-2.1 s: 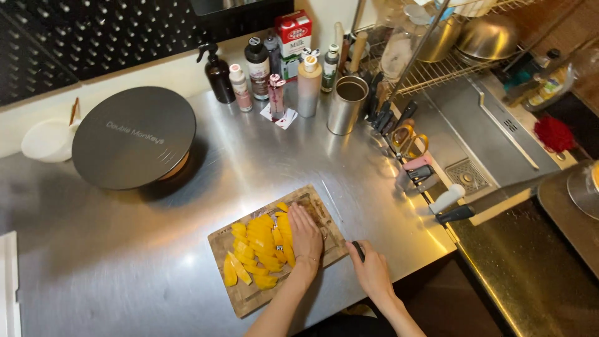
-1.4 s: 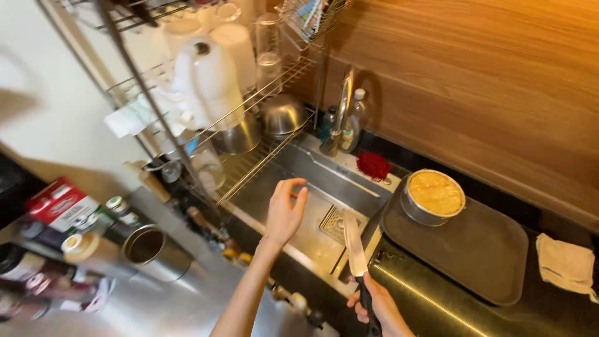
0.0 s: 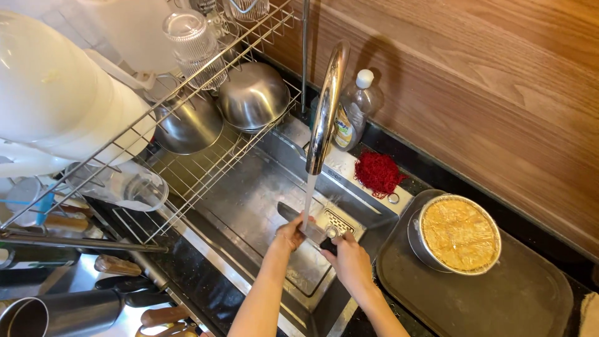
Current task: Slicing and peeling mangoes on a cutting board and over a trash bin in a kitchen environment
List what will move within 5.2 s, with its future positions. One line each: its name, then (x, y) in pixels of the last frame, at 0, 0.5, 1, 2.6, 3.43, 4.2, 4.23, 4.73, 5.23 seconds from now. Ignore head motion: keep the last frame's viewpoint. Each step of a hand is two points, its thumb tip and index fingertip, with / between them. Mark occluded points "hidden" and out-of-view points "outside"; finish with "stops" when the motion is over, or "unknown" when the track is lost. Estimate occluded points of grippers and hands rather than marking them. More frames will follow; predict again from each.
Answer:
black-handled kitchen knife: (309, 230) (366, 250) (295, 213) (400, 279) (396, 289) stops
left hand: (307, 213)/(308, 217) (312, 221)/(314, 216) (309, 217)/(308, 225) (295, 208)/(313, 221) (273, 217)/(270, 211) (281, 250)/(289, 213) (287, 245)/(291, 216) outside outside
right hand: (322, 253)/(334, 245) (379, 282)/(383, 292) (311, 226)/(316, 235) (409, 312)/(423, 294) (303, 245)/(304, 240) outside outside outside outside

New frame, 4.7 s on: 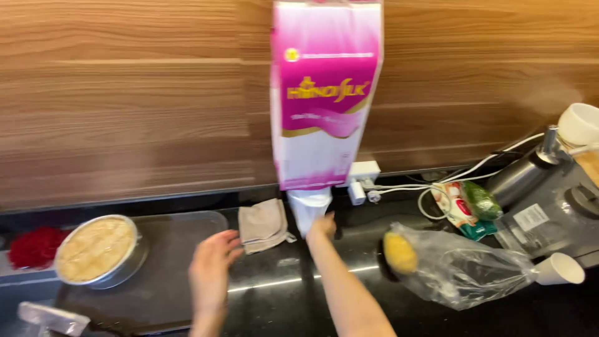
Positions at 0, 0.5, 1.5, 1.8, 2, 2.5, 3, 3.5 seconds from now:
white paper tissue: (307, 212) (369, 298) outside outside outside outside hidden hidden
left hand: (219, 242)/(225, 236) (274, 204)/(286, 210) outside outside outside outside unknown
right hand: (331, 218)/(327, 219) (388, 290)/(384, 286) outside outside outside outside outside outside

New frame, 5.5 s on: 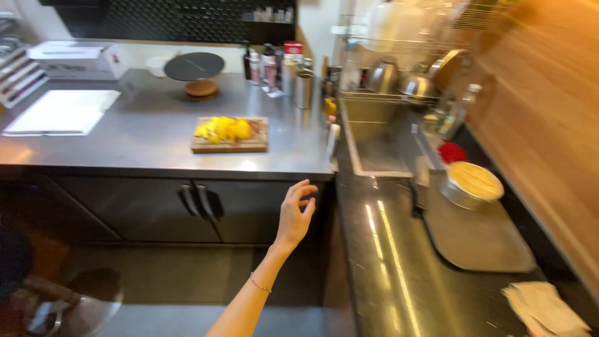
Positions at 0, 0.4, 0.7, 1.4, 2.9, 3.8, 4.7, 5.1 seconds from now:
wooden cutting board with mango slices: (230, 134) (230, 134) (230, 134) (234, 140) (267, 121) stops
left hand: (317, 199)/(314, 191) (179, 159)/(185, 157) (188, 151)/(187, 148) (191, 126)/(190, 134) (259, 119)/(265, 119) (385, 148)/(392, 140) (374, 62)/(373, 53) (322, 78)/(321, 68)
right hand: (446, 302)/(452, 285) (276, 199)/(280, 190) (268, 151)/(275, 146) (274, 133)/(278, 135) (323, 198)/(328, 197) (438, 206)/(437, 204) (408, 89)/(415, 83) (374, 93)/(377, 85)

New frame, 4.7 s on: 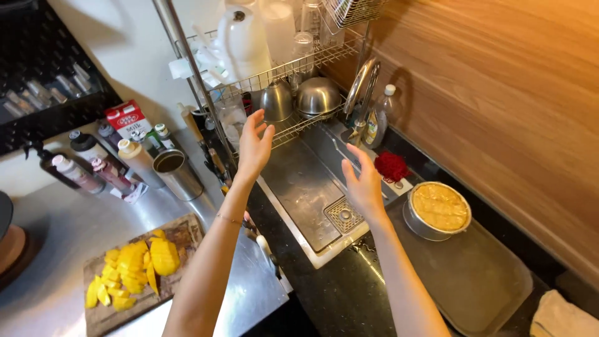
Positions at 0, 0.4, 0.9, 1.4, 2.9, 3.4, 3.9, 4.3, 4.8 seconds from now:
left hand: (272, 129)/(262, 112) (206, 200)/(195, 183) outside unknown
right hand: (346, 163)/(349, 145) (310, 209)/(306, 190) outside unknown

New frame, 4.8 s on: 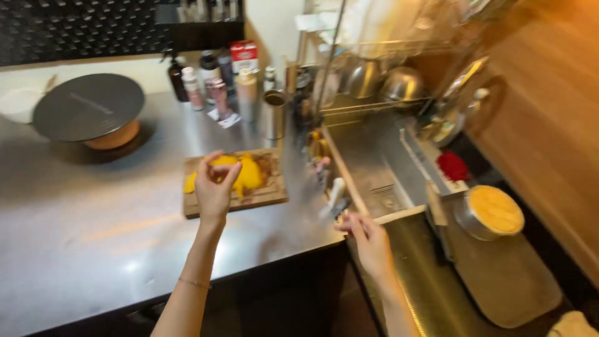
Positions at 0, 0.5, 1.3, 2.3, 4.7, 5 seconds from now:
black-handled kitchen knife: (438, 220) (438, 220) (439, 202) (394, 155) (434, 204) (434, 204)
chrome faucet handle: hidden (467, 124) (437, 114) (421, 123) stops
left hand: (237, 165)/(224, 154) (379, 176)/(377, 167) (435, 124)/(436, 120) (402, 168)/(397, 173) (450, 203)/(452, 203) outside
right hand: (351, 218)/(342, 217) (484, 294)/(478, 288) (435, 226)/(442, 218) (396, 182)/(405, 168) outside outside

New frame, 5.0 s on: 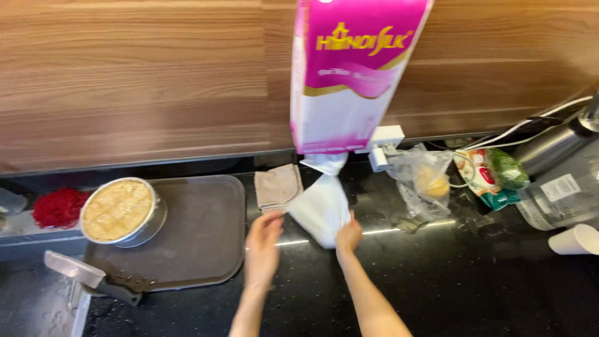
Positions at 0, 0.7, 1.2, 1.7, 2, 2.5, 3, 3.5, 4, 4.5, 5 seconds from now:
black-handled kitchen knife: (94, 278) (94, 278) (94, 278) (94, 278) (94, 278) (94, 278) (94, 278) (94, 278) (94, 278) (64, 296) outside
white paper tissue: (320, 210) (390, 269) (361, 282) (523, 298) (441, 213) (385, 266) (324, 324) outside (212, 288) (185, 287) (33, 335)
white paper tissue: (325, 163) (313, 201) hidden hidden hidden hidden hidden hidden hidden hidden hidden
left hand: (274, 222)/(273, 211) (290, 209)/(292, 213) (373, 324)/(378, 298) (497, 291)/(503, 291) (430, 283)/(432, 280) (368, 265)/(370, 258) outside outside (134, 281)/(140, 290) (88, 297)/(102, 317) outside
right hand: (353, 219)/(351, 214) (411, 266)/(393, 260) (380, 296)/(367, 291) (534, 311)/(533, 296) (422, 229)/(451, 211) unknown

